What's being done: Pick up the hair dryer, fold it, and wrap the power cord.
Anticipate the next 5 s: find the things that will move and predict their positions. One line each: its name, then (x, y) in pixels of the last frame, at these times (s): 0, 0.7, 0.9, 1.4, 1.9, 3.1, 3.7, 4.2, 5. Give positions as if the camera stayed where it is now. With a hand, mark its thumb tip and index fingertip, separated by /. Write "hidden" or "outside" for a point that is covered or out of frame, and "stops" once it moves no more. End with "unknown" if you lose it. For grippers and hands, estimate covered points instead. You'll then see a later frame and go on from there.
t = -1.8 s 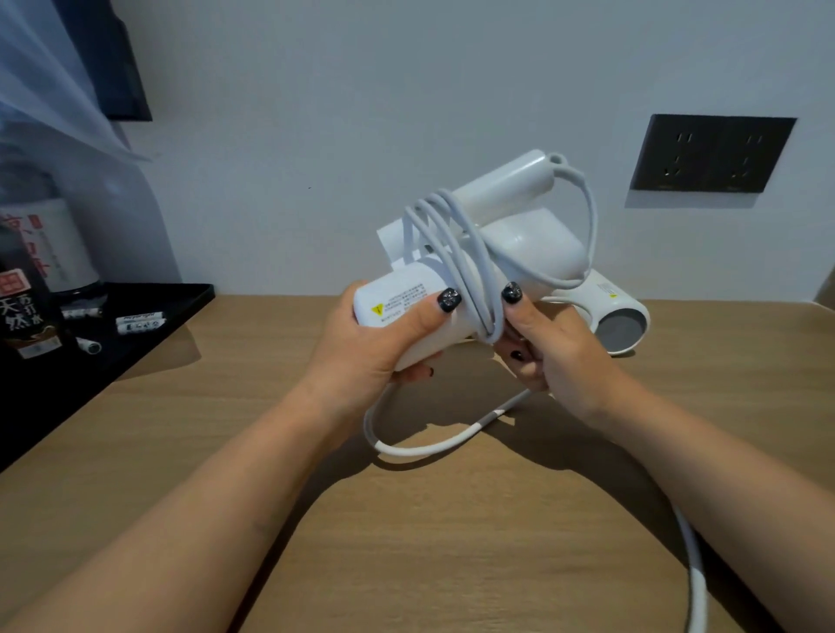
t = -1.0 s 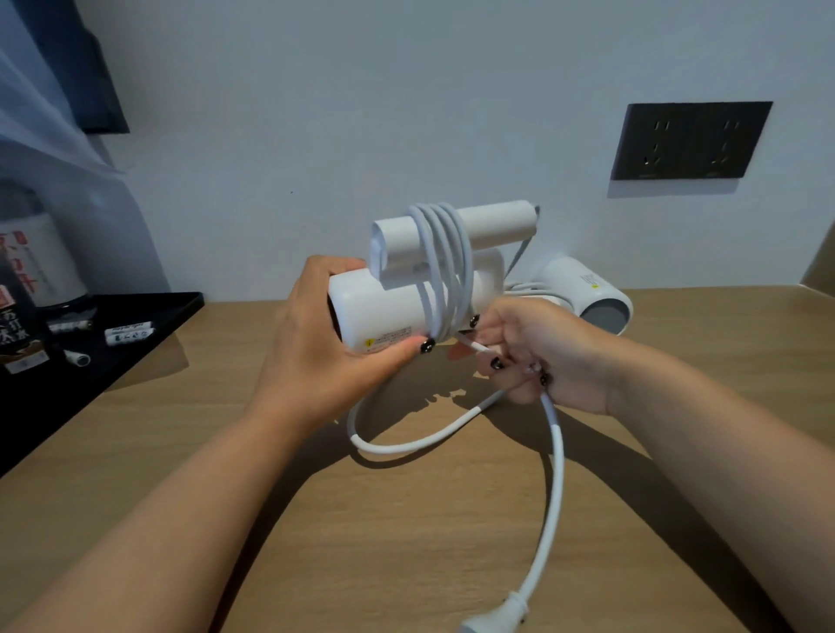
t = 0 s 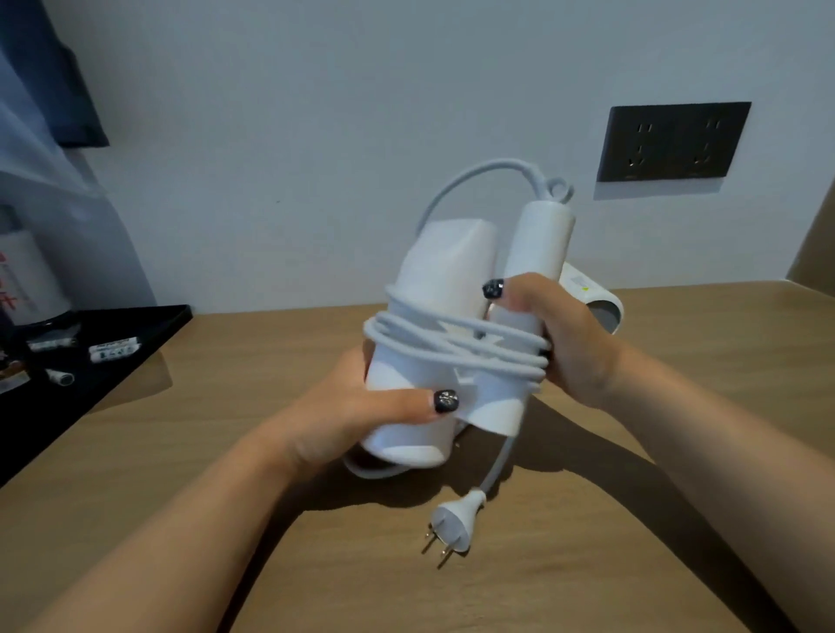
white folded hair dryer with wrapped cord: (450, 337) (367, 303) (368, 301) (376, 305) (401, 308) (422, 316) (451, 347) (446, 344) (442, 341)
left hand: (437, 420)/(444, 342) (401, 351)/(360, 297) (400, 345)/(347, 290) (423, 355)/(353, 294) (441, 370)/(374, 276) (428, 363)/(387, 257) (453, 424)/(431, 319) (453, 415)/(426, 320) (445, 409)/(421, 316)
right hand: (496, 311)/(486, 328) (458, 313)/(446, 312) (467, 334)/(442, 312) (447, 359)/(418, 350) (472, 259)/(464, 281) (492, 252)/(486, 259) (509, 264)/(481, 244) (496, 272)/(483, 237) (499, 271)/(481, 261)

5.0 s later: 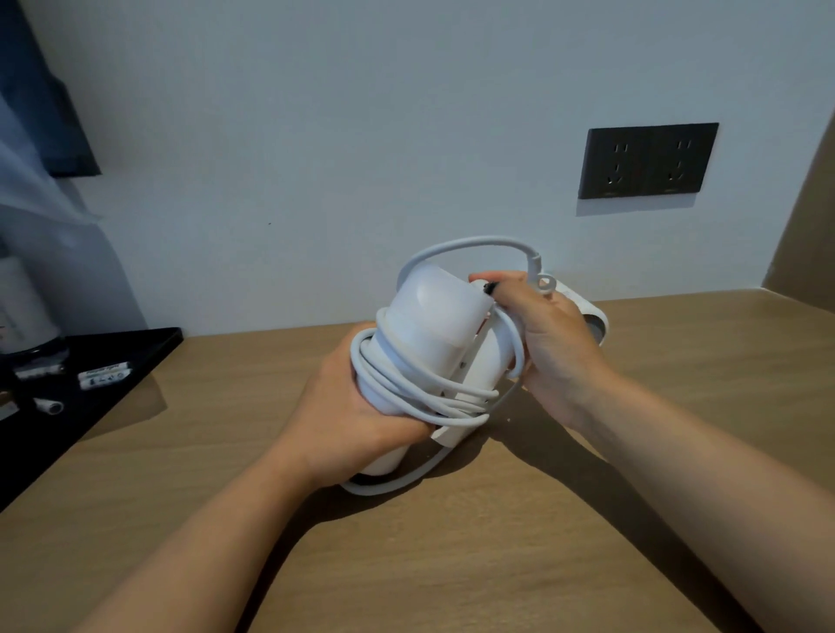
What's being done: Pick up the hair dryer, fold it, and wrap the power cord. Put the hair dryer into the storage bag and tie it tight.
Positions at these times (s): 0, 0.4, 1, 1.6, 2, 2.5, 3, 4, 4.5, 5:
white folded hair dryer with wrapped cord: (433, 362) (442, 361) (397, 341) (485, 423) (481, 423) (478, 451) (488, 458) stops
left hand: (438, 427)/(412, 336) (457, 438)/(421, 333) (462, 402)/(365, 332) (545, 490)/(420, 397) (524, 474)/(387, 372) (462, 474)/(373, 401) outside outside outside outside
right hand: (486, 291)/(469, 281) (488, 301)/(494, 297) (472, 338)/(470, 312) (574, 404)/(563, 372) (557, 404)/(542, 391) (549, 468)/(511, 417) outside outside outside outside

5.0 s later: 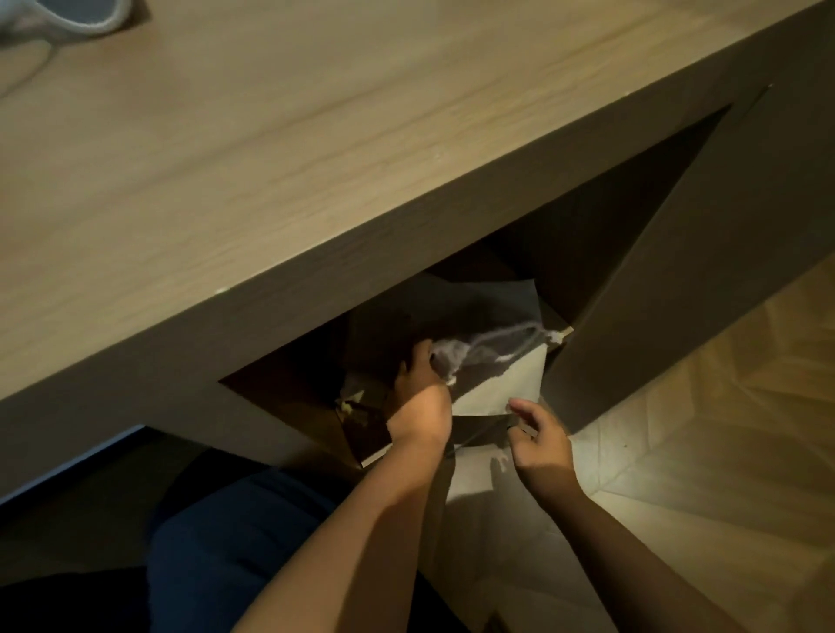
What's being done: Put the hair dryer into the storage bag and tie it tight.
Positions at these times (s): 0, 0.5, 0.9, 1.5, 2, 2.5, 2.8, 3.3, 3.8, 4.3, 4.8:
beige drawstring storage bag: (476, 350) (495, 379) (378, 512) hidden hidden hidden hidden hidden hidden outside outside
left hand: (433, 371)/(422, 341) (404, 381)/(402, 334) (187, 435)/(145, 404) unknown
right hand: (512, 427)/(506, 400) (482, 397)/(487, 403) (458, 426)/(536, 319) unknown

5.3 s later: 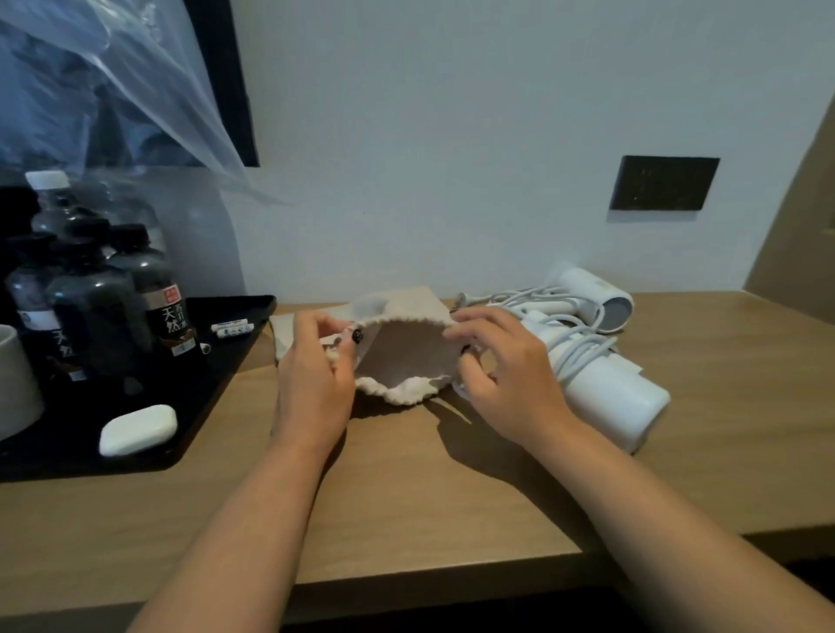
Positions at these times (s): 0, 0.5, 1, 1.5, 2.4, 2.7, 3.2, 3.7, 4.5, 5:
white folded hair dryer with wrapped cord: (591, 372) (586, 375) (598, 376) (633, 441) (604, 428) (578, 416) (552, 447) (570, 442) (545, 419) (510, 391)
beige drawstring storage bag: (391, 339) (397, 343) (392, 345) (391, 356) (418, 393) (426, 396) (384, 393) (431, 378) (394, 371) (415, 340)
left hand: (350, 331)/(343, 327) (354, 368)/(373, 356) (379, 395)/(398, 342) (395, 394)/(392, 369) (447, 320)/(448, 317) (471, 329)/(475, 327) (485, 356)/(466, 327) (504, 354)/(514, 346) (578, 490)/(533, 371) (525, 436)/(465, 348)
right hand: (466, 352)/(446, 338) (541, 389)/(552, 309) (573, 384)/(581, 329) (613, 467)/(582, 363) (559, 434)/(536, 333) (524, 422)/(521, 322) (507, 465)/(505, 333) (543, 484)/(542, 396) (539, 388)/(540, 332) (526, 367)/(505, 348)

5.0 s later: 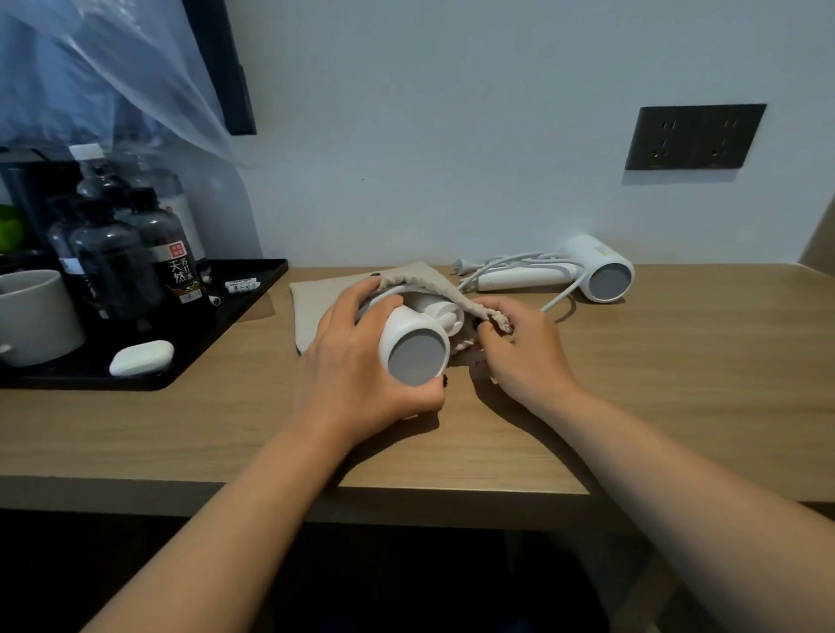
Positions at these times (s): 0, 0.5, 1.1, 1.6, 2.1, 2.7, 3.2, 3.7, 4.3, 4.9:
white folded hair dryer with wrapped cord: (415, 333) (389, 311) (379, 317) (376, 302) (381, 298) (399, 306) hidden hidden hidden hidden
beige drawstring storage bag: (372, 294) (420, 279) (377, 280) (352, 277) (359, 276) (381, 276) (389, 274) (390, 277) (381, 288) (369, 281)
left hand: (448, 383)/(407, 300) (395, 357)/(378, 275) (338, 329)/(335, 285) (345, 333)/(344, 273) (339, 332)/(337, 276) (373, 338)/(380, 314) (363, 329)/(366, 313) (369, 339)/(375, 334) (327, 352)/(315, 340) (297, 342)/(297, 322)
right hand: (482, 325)/(462, 306) (471, 329)/(461, 274) (381, 344)/(379, 290) (379, 337)/(378, 280) (403, 308)/(399, 291) (451, 309)/(430, 256) (460, 308)/(443, 256) (465, 315)/(442, 278) (487, 330)/(482, 314) (346, 354)/(341, 312)

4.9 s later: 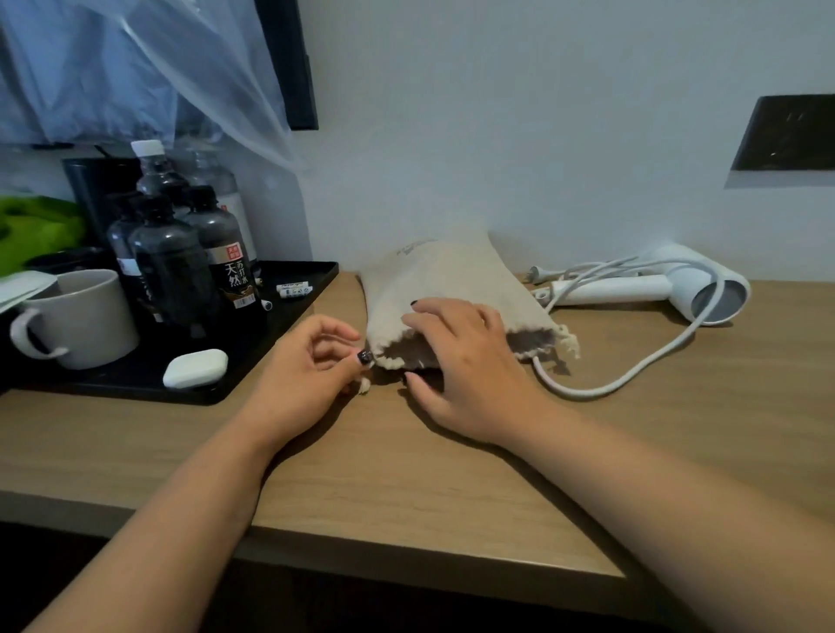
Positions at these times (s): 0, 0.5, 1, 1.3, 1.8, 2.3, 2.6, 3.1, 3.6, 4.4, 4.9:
left hand: (361, 360)/(361, 338) (369, 364)/(381, 349) (349, 342)/(355, 375) (358, 341)/(362, 381) (353, 330)/(358, 365) (354, 316)/(377, 330) (379, 317)/(402, 320) (394, 318)/(406, 311) (411, 331)/(400, 353) (402, 336)/(386, 370) (364, 331)/(353, 345)
right hand: (415, 377)/(409, 328) (392, 342)/(384, 318) (379, 359)/(373, 335) (383, 348)/(379, 346) (396, 338)/(394, 342) (435, 324)/(414, 309) (424, 334)/(411, 330) (421, 336)/(411, 335) (422, 344)/(424, 344) (431, 342)/(425, 337) (494, 351)/(482, 308)

